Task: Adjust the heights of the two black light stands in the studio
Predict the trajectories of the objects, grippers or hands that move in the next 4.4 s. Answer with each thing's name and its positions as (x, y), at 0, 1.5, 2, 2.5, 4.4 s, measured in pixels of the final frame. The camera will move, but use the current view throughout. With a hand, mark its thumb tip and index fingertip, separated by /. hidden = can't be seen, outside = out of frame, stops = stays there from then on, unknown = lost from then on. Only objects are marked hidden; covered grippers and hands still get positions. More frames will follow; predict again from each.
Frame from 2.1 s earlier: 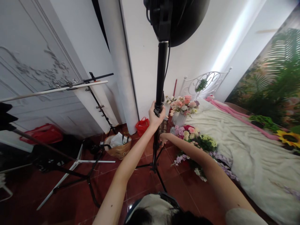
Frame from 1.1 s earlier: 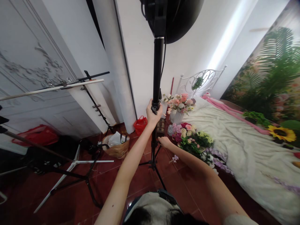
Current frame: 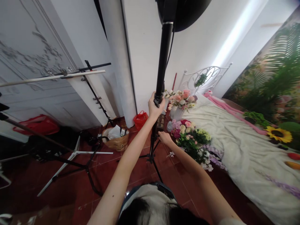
black light stand with round dome lamp: (160, 77) (160, 81) (161, 80) (156, 109) (156, 116)
left hand: (165, 97)/(162, 97) (163, 98)/(161, 97) (163, 99)/(160, 99) (160, 123)/(159, 122) (158, 128)/(156, 128)

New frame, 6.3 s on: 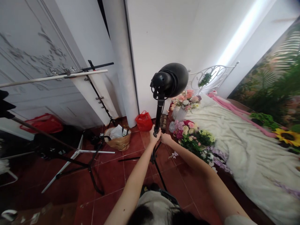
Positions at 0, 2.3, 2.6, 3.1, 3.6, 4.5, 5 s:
black light stand with round dome lamp: (158, 117) (175, 181) stops
left hand: (160, 129)/(159, 128) (157, 156)/(158, 151) outside unknown

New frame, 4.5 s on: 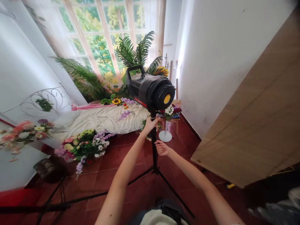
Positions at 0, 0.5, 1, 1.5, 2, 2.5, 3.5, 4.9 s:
black light stand with boxy LED light: (153, 122) (153, 122) (153, 122) (153, 122) (154, 123) (153, 121) (153, 93) (153, 95)
left hand: (160, 118)/(156, 122) (161, 118)/(157, 122) (161, 118)/(157, 122) (160, 119)/(157, 122) (161, 119)/(157, 123) (147, 121)/(150, 118) unknown
right hand: (155, 143)/(163, 146) (154, 147)/(159, 147) (156, 145)/(159, 149) (159, 141)/(161, 147) (154, 148)/(158, 142) (149, 137)/(150, 136) (142, 105)/(147, 108) (160, 144)/(159, 149)

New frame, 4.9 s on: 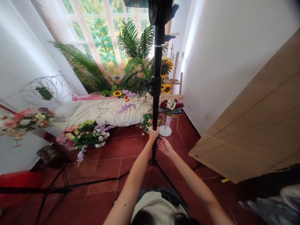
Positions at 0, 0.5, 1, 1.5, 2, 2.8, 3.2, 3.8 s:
left hand: (158, 127)/(157, 130) (159, 128)/(157, 130) (159, 127)/(157, 130) (158, 127)/(157, 130) (159, 127)/(157, 130) (142, 148)/(142, 146) unknown
right hand: (161, 137)/(159, 142) (161, 139)/(162, 141) (161, 136)/(159, 140) (161, 136)/(161, 141) (160, 137)/(162, 141) (158, 138)/(161, 141) (136, 147)/(137, 149) (17, 181)/(17, 181)

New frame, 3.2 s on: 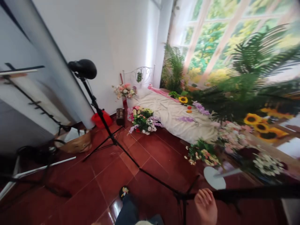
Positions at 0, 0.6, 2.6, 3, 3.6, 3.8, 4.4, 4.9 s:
black light stand with round dome lamp: (94, 103) (94, 103) (87, 93) stops
right hand: (209, 192)/(211, 196) (122, 132)/(122, 132) unknown

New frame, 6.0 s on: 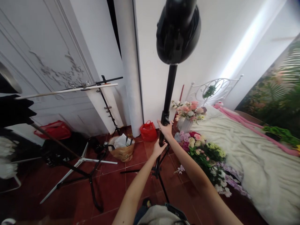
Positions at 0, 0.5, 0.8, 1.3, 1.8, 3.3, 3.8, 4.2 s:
black light stand with round dome lamp: (167, 105) (169, 96) stops
right hand: (158, 120)/(160, 125) (159, 110)/(160, 114) (166, 130)/(167, 124) (168, 147)/(167, 144) (169, 141)/(169, 139) (167, 143)/(166, 143) (170, 150)/(167, 145) (168, 148)/(166, 145)

